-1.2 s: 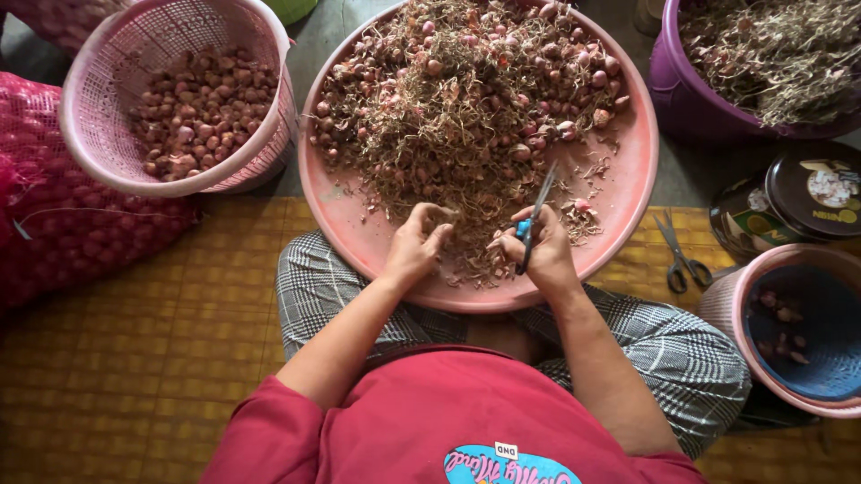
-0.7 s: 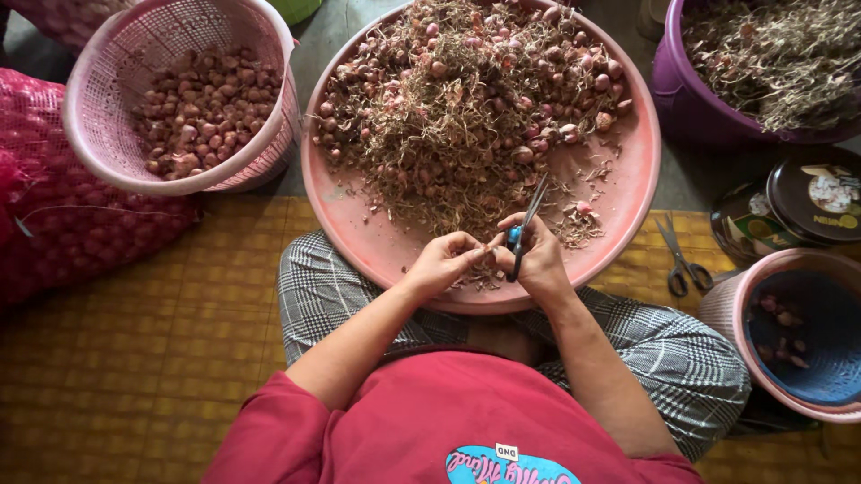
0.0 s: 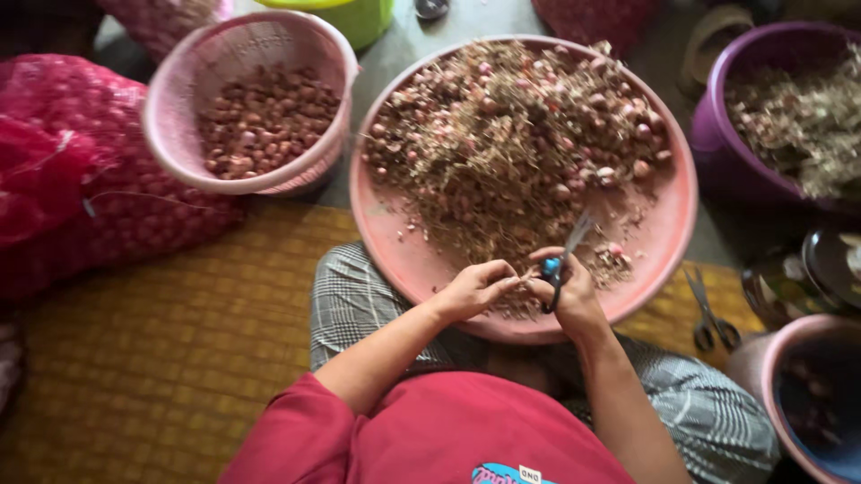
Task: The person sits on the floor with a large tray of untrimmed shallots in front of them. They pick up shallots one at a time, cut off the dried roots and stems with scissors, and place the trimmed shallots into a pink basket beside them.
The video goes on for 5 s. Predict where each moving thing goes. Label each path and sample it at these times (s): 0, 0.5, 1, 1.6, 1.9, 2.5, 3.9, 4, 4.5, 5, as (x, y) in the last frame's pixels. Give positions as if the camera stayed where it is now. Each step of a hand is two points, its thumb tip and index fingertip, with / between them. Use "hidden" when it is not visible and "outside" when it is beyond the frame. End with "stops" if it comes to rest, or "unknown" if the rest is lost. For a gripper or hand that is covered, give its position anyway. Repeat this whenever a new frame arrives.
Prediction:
blue-handled scissors: (560, 265) (566, 255) (568, 264) (547, 307) (540, 304) (579, 182) (687, 247) (688, 268) (682, 277) (691, 280)
pile of untrimmed shallots: (509, 145) (509, 145) (509, 145) (509, 145) (509, 145) (509, 145) (509, 145) (509, 145) (521, 154) (555, 152)
small shallot: hidden hidden (500, 252) (505, 270) (498, 270) hidden hidden hidden hidden hidden
left hand: (514, 275)/(515, 275) (491, 248)/(500, 240) (509, 258)/(509, 258) (520, 281)/(515, 275) (512, 281)/(507, 278) (344, 131)/(298, 93) (400, 196)/(380, 159) (406, 195)/(385, 153) (460, 134)/(443, 108) (569, 208)/(543, 162)
right hand: (524, 278)/(532, 252) (533, 268)/(543, 245) (534, 279)/(561, 259) (524, 322)/(541, 317) (518, 319)/(537, 317) (529, 190)/(568, 167) (637, 234)/(670, 219) (639, 249)/(669, 237) (646, 259)/(684, 246) (665, 270)/(690, 251)

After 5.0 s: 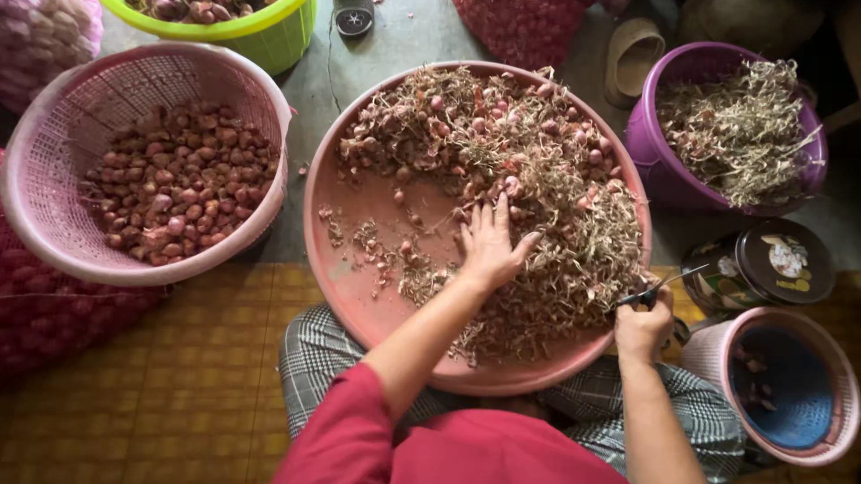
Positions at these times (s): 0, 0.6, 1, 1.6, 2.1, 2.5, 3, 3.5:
blue-handled scissors: (650, 292) (661, 301) (686, 268) (505, 324) (508, 343) (524, 330) (522, 315) (516, 336)
large round pink tray: (478, 227) (487, 232) (501, 246) stops
left hand: (532, 234)/(500, 190) (397, 344)/(396, 338) (441, 318)/(443, 315) (459, 294)/(464, 286) (478, 310)/(477, 305) (456, 290)/(456, 283) (485, 305)/(488, 302) (463, 289)/(463, 278)
right hand: (626, 285)/(646, 265) (632, 295)/(647, 294) (664, 251)/(685, 253) (487, 346)/(503, 322) (491, 360)/(509, 346) (499, 342)/(518, 326) (498, 328)/(514, 299) (488, 346)/(512, 322)

